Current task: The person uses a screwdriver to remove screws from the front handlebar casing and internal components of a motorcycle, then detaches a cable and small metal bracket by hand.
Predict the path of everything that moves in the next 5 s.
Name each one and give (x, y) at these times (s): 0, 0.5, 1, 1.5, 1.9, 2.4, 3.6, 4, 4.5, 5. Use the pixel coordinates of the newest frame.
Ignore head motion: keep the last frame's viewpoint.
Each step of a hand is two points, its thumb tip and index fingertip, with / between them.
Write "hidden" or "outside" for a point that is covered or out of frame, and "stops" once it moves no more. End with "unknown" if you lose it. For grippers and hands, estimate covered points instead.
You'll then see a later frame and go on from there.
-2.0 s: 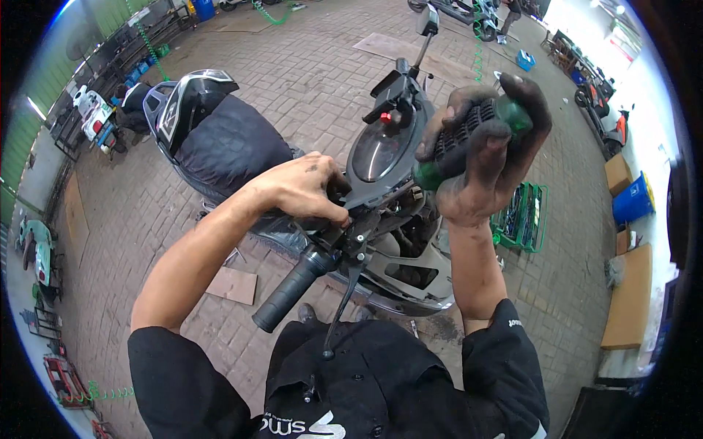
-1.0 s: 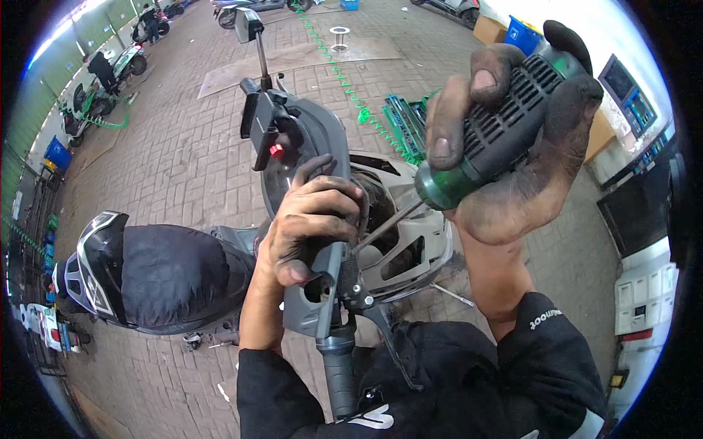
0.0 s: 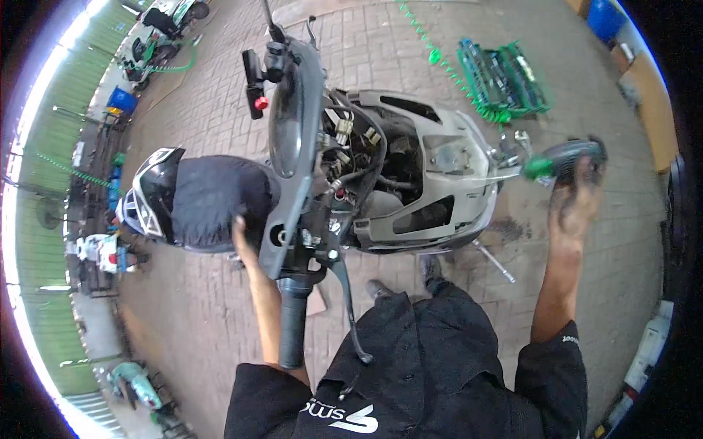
green and black screwdriver: (538, 169) (440, 246) (408, 238) (409, 221) (415, 214) (416, 208) (419, 176) (416, 180) (420, 171) (419, 190)
left hand: (239, 217)/(258, 203) (341, 268)/(328, 249) (336, 245)/(335, 222) (333, 243)/(329, 225) (329, 245)/(324, 228) (337, 224)/(334, 207) (328, 183)/(326, 176) (326, 177)/(330, 169) (322, 185)/(322, 178) (314, 190)/(317, 181)
right hand: (590, 154)/(584, 136) (464, 261)/(453, 237) (442, 269)/(424, 235) (442, 254)/(421, 222) (442, 238)/(422, 219) (442, 218)/(415, 190) (454, 190)/(439, 162) (450, 185)/(438, 166) (457, 188)/(442, 162) (458, 183)/(439, 174)

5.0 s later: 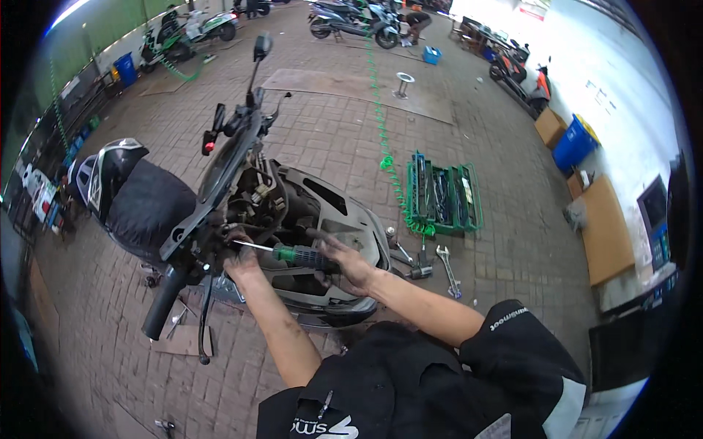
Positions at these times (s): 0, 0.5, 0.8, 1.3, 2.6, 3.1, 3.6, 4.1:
green and black screwdriver: (282, 252) (272, 254) (275, 252) (289, 247) (297, 233) (305, 240) (400, 318) (423, 329)
left hand: (212, 233)/(217, 227) (204, 237)/(206, 227) (204, 232)/(206, 226) (215, 227)/(220, 222) (222, 219)/(223, 215) (224, 232)/(228, 223) (290, 319)/(292, 323) (285, 342)/(288, 340)
right hand: (314, 253)/(305, 246) (300, 269)/(289, 243) (306, 271)/(295, 247) (323, 265)/(304, 244) (327, 247)/(310, 238) (338, 255)/(314, 252) (414, 331)/(413, 310) (426, 348)/(434, 332)

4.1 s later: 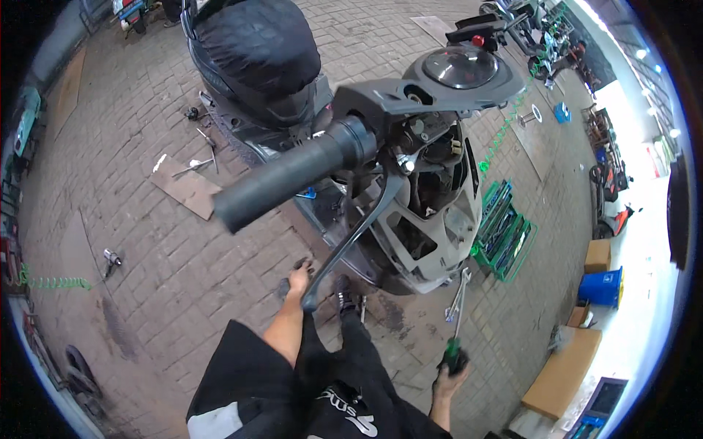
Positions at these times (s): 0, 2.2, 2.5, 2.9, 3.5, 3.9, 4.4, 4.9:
green and black screwdriver: (453, 345) (549, 29) (544, 29) (532, 20) (536, 16) (548, 30) (538, 28) outside
grey handlebar casing with speedometer: (450, 79) (426, 74) (425, 77) (431, 76) (429, 78) (433, 76) (438, 80) (437, 85)
left hand: (306, 261)/(308, 261) (406, 91)/(378, 69) (408, 93)/(378, 70) (408, 91)/(379, 68) (413, 92)/(384, 69) (414, 96)/(392, 71) (388, 104)/(386, 65) (396, 104)/(376, 68)

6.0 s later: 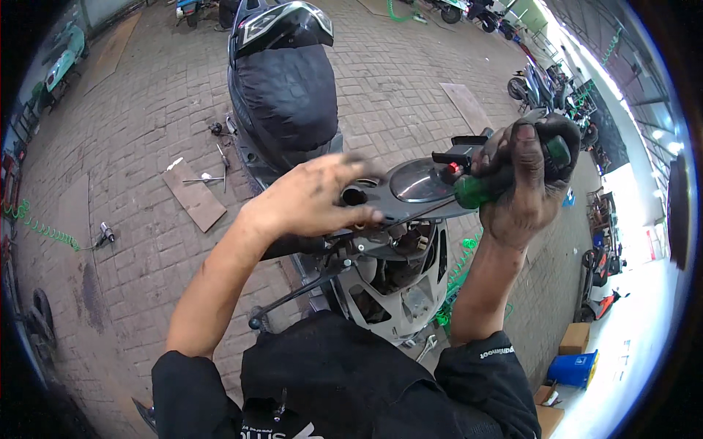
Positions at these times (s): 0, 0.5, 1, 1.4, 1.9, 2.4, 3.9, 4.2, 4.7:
green and black screwdriver: (472, 191) (466, 191) (466, 191) (467, 192) (468, 193) (453, 188) (449, 169) (446, 166) (446, 163)
grey handlebar casing with speedometer: (417, 189) (411, 180) (411, 180) (411, 180) (411, 180) (405, 186) (400, 184) stops
left hand: (382, 222)/(379, 177) (619, 203)/(585, 196) (592, 174)/(573, 164) (584, 162)/(578, 149) (396, 195)/(392, 133) (349, 202)/(340, 176) stops
right hand: (528, 135)/(542, 122) (494, 140)/(497, 129) (489, 278)/(494, 220) (513, 219)/(491, 149) (497, 180)/(515, 143) (501, 160)/(525, 104) (452, 191)/(440, 165) (433, 189)/(430, 171) (437, 186)/(428, 171)

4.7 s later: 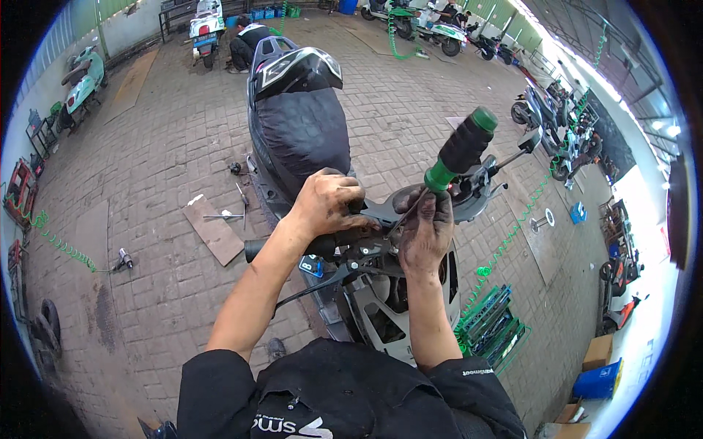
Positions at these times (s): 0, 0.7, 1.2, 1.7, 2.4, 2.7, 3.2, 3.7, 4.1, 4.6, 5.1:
green and black screwdriver: (438, 178) (431, 189) (433, 188) (422, 188) (424, 198) (415, 193) (429, 212) (472, 245) (413, 232) (405, 221) (409, 214)
grey handlebar casing with speedometer: (404, 203) (402, 203) (402, 204) (403, 202) (402, 201) (400, 202) (406, 198) (424, 202) (432, 201) stops
left hand: (364, 224)/(355, 200) (366, 224)/(358, 199) (365, 225)/(358, 199) (362, 223)/(359, 199) (365, 223)/(360, 199) (366, 223)/(360, 200) (366, 224)/(361, 199) (373, 226)/(363, 199) (375, 223)/(363, 195) (374, 228)/(367, 200) (369, 253)/(374, 237)
right hand: (432, 197)/(424, 186) (419, 211)/(401, 196) (422, 210)/(415, 192) (415, 214)/(405, 197) (419, 222)/(410, 200) (407, 214)/(400, 204) (440, 216)/(408, 202) (459, 255)/(432, 245) (390, 238)/(399, 242) (389, 238)/(400, 235) (391, 239)/(402, 237)

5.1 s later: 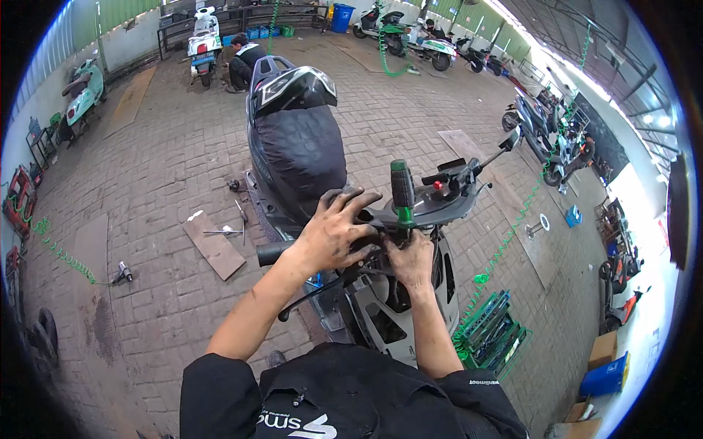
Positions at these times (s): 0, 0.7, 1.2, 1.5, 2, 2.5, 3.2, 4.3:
green and black screwdriver: (404, 215) (403, 213) (404, 215) (408, 213) (399, 215) (401, 213) (434, 242) (392, 240)
small metal screw: hidden hidden (286, 175) (310, 175) hidden hidden hidden hidden
left hand: (369, 249)/(373, 234) (372, 252)/(370, 234) (277, 171)/(290, 168) (305, 174)/(307, 170) (368, 228)/(356, 206) (369, 231)/(356, 209) (368, 226)/(356, 199) (263, 247)/(265, 247)
right hand: (388, 238)/(399, 237) (389, 238)/(400, 237) (386, 235)/(401, 238) (392, 237)/(402, 240) (388, 240)/(395, 241) (386, 238)/(394, 236) (406, 246)/(409, 243) (389, 255)/(390, 242)

